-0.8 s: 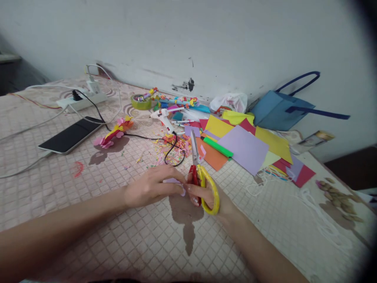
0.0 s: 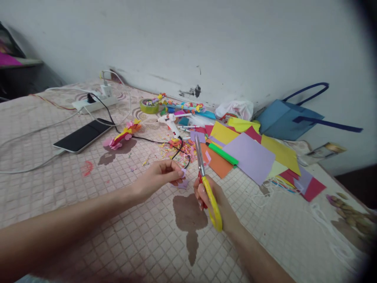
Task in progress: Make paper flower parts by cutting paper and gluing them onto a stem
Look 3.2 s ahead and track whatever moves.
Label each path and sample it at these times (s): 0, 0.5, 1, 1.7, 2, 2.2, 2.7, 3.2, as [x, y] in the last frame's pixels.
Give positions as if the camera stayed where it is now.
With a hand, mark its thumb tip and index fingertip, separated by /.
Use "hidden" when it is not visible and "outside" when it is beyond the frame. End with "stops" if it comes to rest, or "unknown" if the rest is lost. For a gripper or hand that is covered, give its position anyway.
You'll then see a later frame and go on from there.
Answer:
yellow-handled scissors: [206, 182] [196, 190] stops
small lilac paper piece: [184, 174] [175, 155] stops
left hand: [186, 173]/[182, 177] [176, 155]/[174, 160] [176, 156]/[173, 161] [176, 155]/[173, 160] stops
right hand: [196, 185]/[196, 192] [187, 194]/[194, 201] [188, 196]/[193, 202] [185, 195]/[194, 201] stops

